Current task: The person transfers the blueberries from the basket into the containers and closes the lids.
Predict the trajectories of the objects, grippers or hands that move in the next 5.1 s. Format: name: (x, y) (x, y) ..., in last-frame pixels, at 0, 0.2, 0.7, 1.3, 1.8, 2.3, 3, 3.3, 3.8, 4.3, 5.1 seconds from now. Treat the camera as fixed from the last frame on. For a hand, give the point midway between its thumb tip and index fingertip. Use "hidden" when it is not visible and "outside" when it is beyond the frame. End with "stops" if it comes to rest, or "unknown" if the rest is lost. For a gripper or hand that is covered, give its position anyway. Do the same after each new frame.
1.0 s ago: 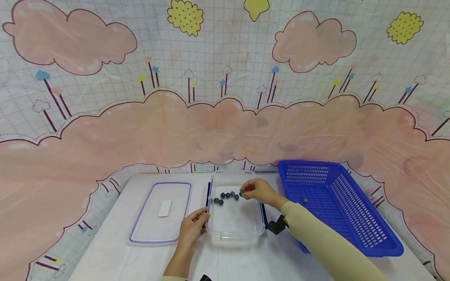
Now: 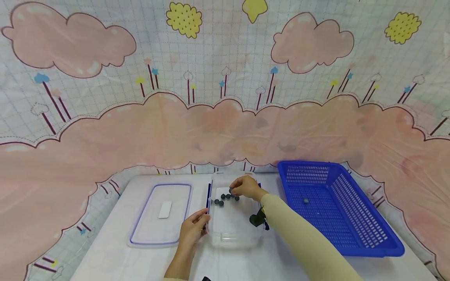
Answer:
dark blueberry: (231, 190) (228, 195) (228, 198) (230, 202) stops
dark blueberry: (306, 201) (306, 201) (306, 201) (306, 201) (306, 201) (306, 201) (305, 200) (305, 200) (304, 201) (303, 198) (295, 182)
right hand: (226, 190) (225, 195) (225, 199) (223, 193) (253, 166) (298, 182) (300, 200) (300, 200) (300, 201) (299, 197) (289, 181)

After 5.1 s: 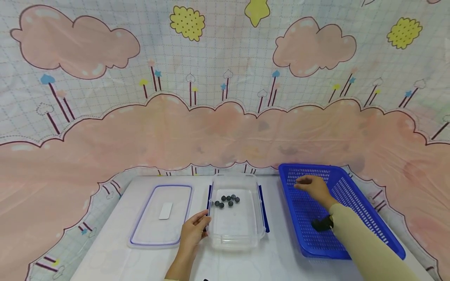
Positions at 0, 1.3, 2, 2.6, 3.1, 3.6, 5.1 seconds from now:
dark blueberry: (296, 185) (276, 173) (259, 174) (243, 184) (237, 188) (237, 200) (236, 205)
left hand: (205, 215) (205, 215) (205, 214) (205, 214) (205, 214) (205, 214) (129, 233)
right hand: (290, 184) (271, 174) (253, 175) (240, 184) (233, 190) (232, 201) (252, 183)

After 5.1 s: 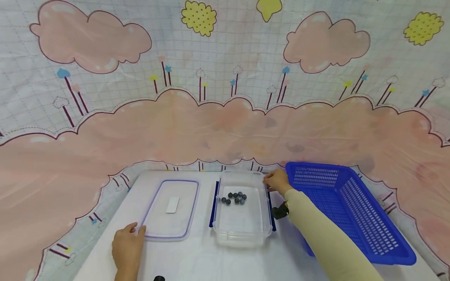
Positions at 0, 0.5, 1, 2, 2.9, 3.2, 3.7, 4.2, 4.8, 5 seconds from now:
clear lid with blue rim: (170, 208) (172, 209) (170, 210) (180, 196) (215, 181) (198, 178) (198, 194) (225, 193) (241, 195) (243, 196)
left hand: (137, 224) (132, 232) (132, 234) (146, 210) (207, 204) (177, 198) (161, 218) (192, 215) (209, 215) (211, 217)
right hand: (259, 181) (224, 167) (194, 199) (199, 184) unknown

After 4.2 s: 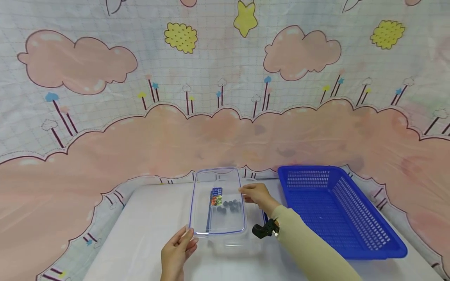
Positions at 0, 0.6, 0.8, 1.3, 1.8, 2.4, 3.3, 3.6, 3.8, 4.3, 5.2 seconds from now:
clear lid with blue rim: (217, 201) (234, 202) (236, 203) stops
left hand: (186, 226) (203, 225) (205, 227) (208, 229) (208, 229) (208, 230) (208, 230) (207, 228) (206, 209) (211, 192) (204, 205)
right hand: (236, 189) (252, 191) (253, 192) (254, 194) (254, 195) (255, 196) stops

